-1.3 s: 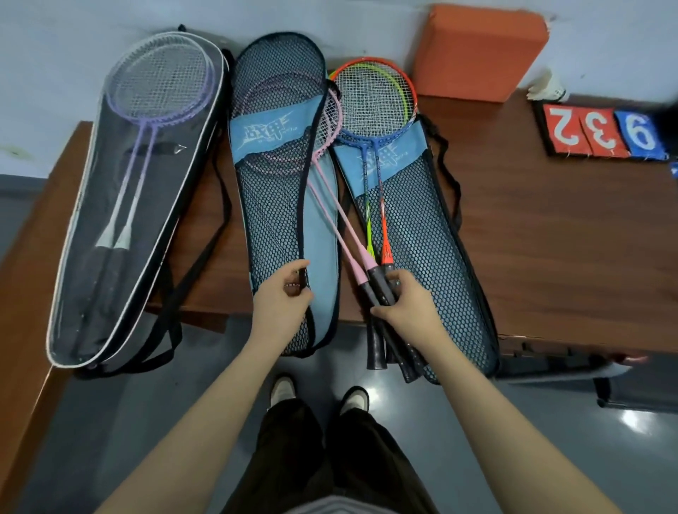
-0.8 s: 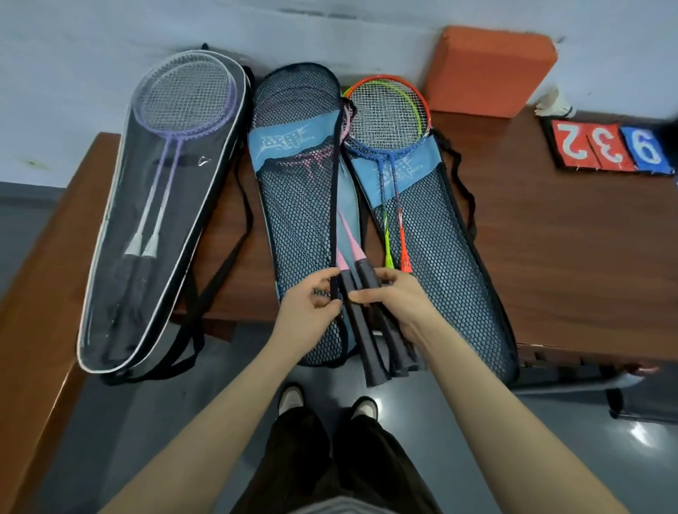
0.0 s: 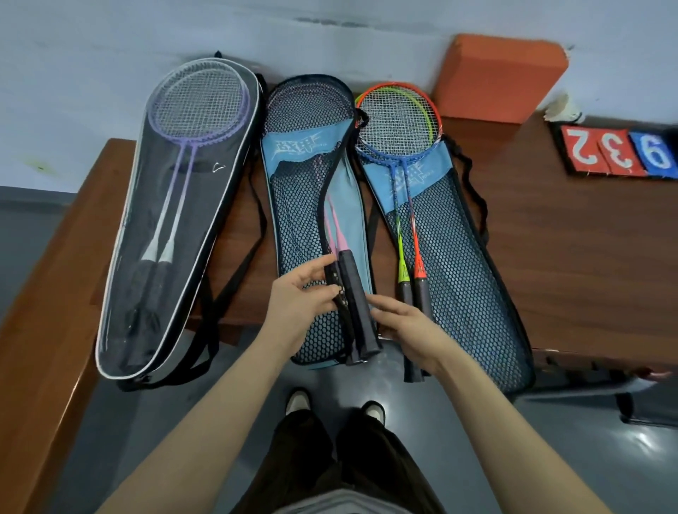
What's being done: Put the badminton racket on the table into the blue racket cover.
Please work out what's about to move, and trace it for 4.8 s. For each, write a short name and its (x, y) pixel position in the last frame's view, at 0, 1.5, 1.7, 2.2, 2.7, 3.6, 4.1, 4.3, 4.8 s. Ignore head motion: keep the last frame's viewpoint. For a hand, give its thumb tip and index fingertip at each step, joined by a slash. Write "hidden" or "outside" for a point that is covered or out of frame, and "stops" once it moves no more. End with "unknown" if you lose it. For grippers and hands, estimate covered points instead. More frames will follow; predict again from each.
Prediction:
pair of pink badminton rackets: (326, 207) (378, 206) (390, 210) (412, 200) (397, 207) (356, 189) (349, 191) (338, 208) (338, 194)
blue mesh racket cover: (312, 217) (365, 223) (377, 227) (406, 215) (396, 212) (353, 193) (344, 195) (334, 210) (336, 194)
left hand: (337, 291)/(338, 257) (413, 274)/(406, 240) (429, 264)/(423, 240) (454, 249)/(454, 227) (439, 285)/(443, 261) (314, 162)/(298, 153) (299, 171)/(291, 153) (291, 183)/(285, 167) (326, 131)/(322, 138)
right hand: (370, 313)/(356, 300) (440, 319)/(432, 295) (434, 337)/(439, 290) (455, 302)/(463, 273) (459, 309)/(459, 298) (369, 159)/(378, 149) (360, 160)/(360, 153) (342, 175)/(341, 168) (339, 136)/(348, 132)

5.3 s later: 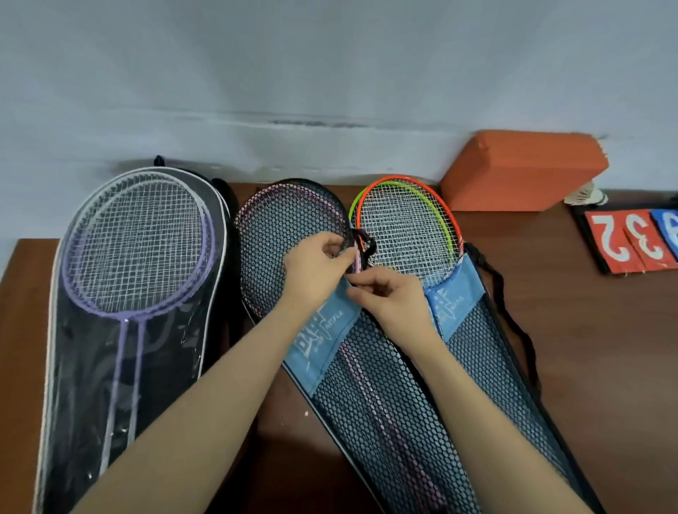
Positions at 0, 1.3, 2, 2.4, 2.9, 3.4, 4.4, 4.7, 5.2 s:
pair of pink badminton rackets: (355, 371) (352, 378) (364, 381) (373, 404) (366, 409) (384, 443) (418, 486) (433, 502) (443, 495)
blue mesh racket cover: (358, 371) (368, 373) (377, 382) (380, 405) (366, 409) (381, 443) (422, 492) (437, 506) (448, 498)
left hand: (356, 245)/(345, 238) (347, 234)/(362, 216) (349, 223)/(358, 217) (387, 305)/(396, 297) (367, 298)/(369, 297) (409, 386)/(418, 382) (460, 440)/(458, 431) (496, 495)/(507, 474) (527, 503)/(523, 493)
right hand: (348, 290)/(347, 280) (375, 245)/(369, 244) (410, 309)/(402, 307) (407, 324)/(399, 321) (428, 387)/(421, 386) (427, 404)/(417, 399) outside outside outside

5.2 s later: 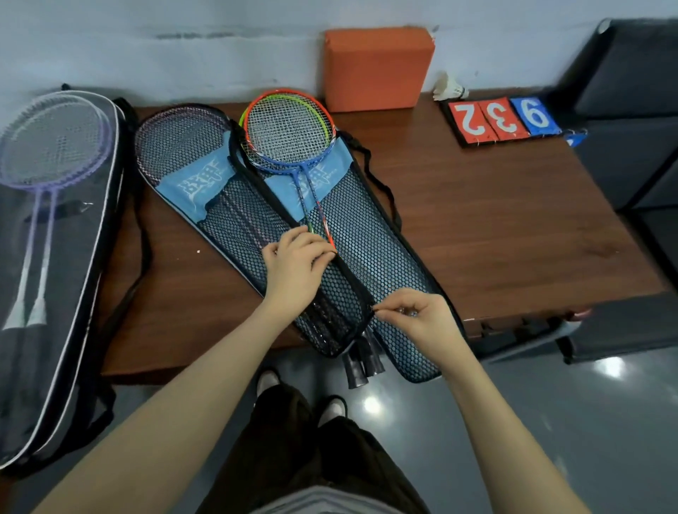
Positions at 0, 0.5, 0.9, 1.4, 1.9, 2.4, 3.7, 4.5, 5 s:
pair of pink badminton rackets: (249, 228) (246, 221) (247, 224) (225, 238) (217, 239) (205, 237) (41, 242) (49, 240) (80, 235)
blue mesh racket cover: (254, 231) (250, 224) (241, 221) (215, 240) (201, 239) (182, 240) outside outside (17, 238)
left hand: (329, 249)/(334, 251) (331, 249)/(331, 228) (287, 279)/(257, 258) (240, 288)/(215, 265) (209, 269)/(190, 254) (172, 251)/(157, 225) outside (1, 249)/(3, 232) (31, 252)/(23, 235)
right hand: (378, 312)/(375, 309) (373, 312)/(381, 310) (328, 252)/(328, 221) (294, 276)/(292, 241) (252, 246)/(248, 220) (233, 227)/(228, 203) (58, 255)/(66, 245) (65, 243)/(81, 215) (101, 251)/(118, 228)

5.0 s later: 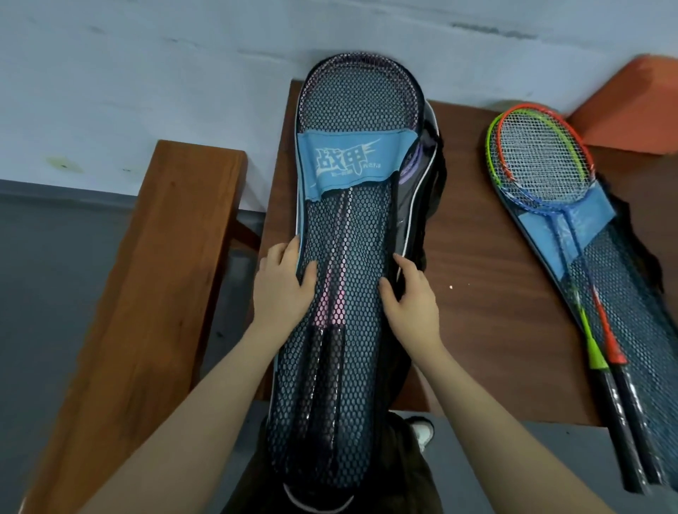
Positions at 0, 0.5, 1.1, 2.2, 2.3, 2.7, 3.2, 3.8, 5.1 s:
blue mesh racket cover: (341, 260) (373, 263) (438, 249) stops
pair of orange and green badminton rackets: (578, 276) (578, 276) (580, 281) (593, 280) (608, 278) outside outside outside outside
blue mesh racket cover: (620, 297) (620, 297) (620, 297) (594, 283) (592, 280) (598, 298) (597, 301) (630, 312) (643, 299)
left hand: (312, 262)/(296, 235) (434, 273)/(421, 251) (579, 302)/(570, 276) (560, 297)/(548, 285) (563, 293)/(549, 281) (634, 306)/(601, 294) (672, 306)/(637, 283) (668, 313)/(672, 295) outside/(668, 270)
right hand: (384, 277)/(395, 252) (479, 272)/(477, 254) (589, 298)/(589, 280) (592, 297)/(591, 274) (614, 295)/(612, 272) outside outside outside outside

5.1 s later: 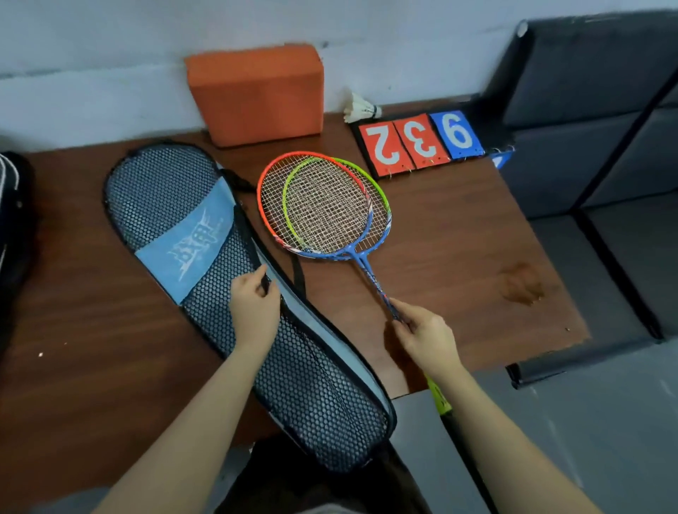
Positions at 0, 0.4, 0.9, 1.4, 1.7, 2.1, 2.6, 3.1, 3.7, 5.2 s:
pair of orange and green badminton rackets: (394, 313) (387, 304) (385, 299) (387, 306) (381, 308) (369, 320) (408, 308) (410, 326) (402, 337) (242, 346)
blue mesh racket cover: (249, 297) (254, 305) (257, 308) (257, 306) (252, 306) (246, 309) (246, 300) (241, 286) (242, 282) (123, 327)
left hand: (271, 279)/(260, 261) (279, 280)/(267, 262) (279, 282)/(267, 261) (279, 282)/(267, 261) (267, 283)/(257, 264) (260, 281)/(246, 257) (261, 260)/(242, 237) (282, 267)/(258, 232) (272, 255)/(258, 220) (161, 327)/(159, 300)
right hand: (396, 322)/(386, 297) (391, 306)/(392, 298) (378, 287)/(369, 262) (374, 296)/(374, 272) (366, 290)/(361, 266) (353, 302)/(346, 279) (385, 301)/(373, 285) (385, 315)/(378, 292) (380, 332)/(367, 314) (205, 332)/(203, 319)

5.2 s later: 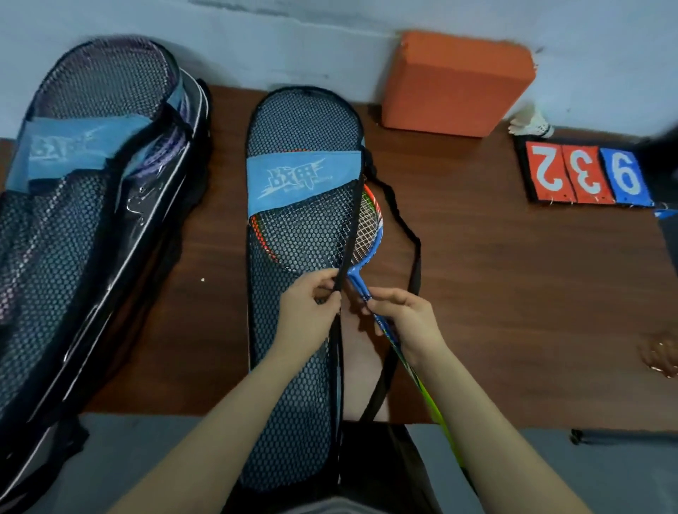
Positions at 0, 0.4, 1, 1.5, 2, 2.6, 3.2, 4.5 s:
pair of orange and green badminton rackets: (387, 331) (377, 317) (361, 315) (374, 333) (374, 333) (377, 347) (376, 329) (336, 297)
blue mesh racket cover: (297, 281) (330, 280) (311, 277) (332, 299) (339, 322) (345, 342) (343, 357) (316, 347)
left hand: (336, 292)/(344, 267) (366, 280)/(369, 253) (327, 286)/(330, 259) (384, 389)/(365, 352) (371, 429)/(376, 390) (373, 442)/(381, 406) (377, 458)/(389, 419) (341, 449)/(341, 411)
right hand: (368, 308)/(364, 295) (363, 301)/(360, 285) (349, 290)/(354, 279) (415, 376)/(408, 364) (440, 435)/(420, 453) (416, 476)/(418, 464) (409, 464)/(408, 439) (373, 486)/(365, 461)

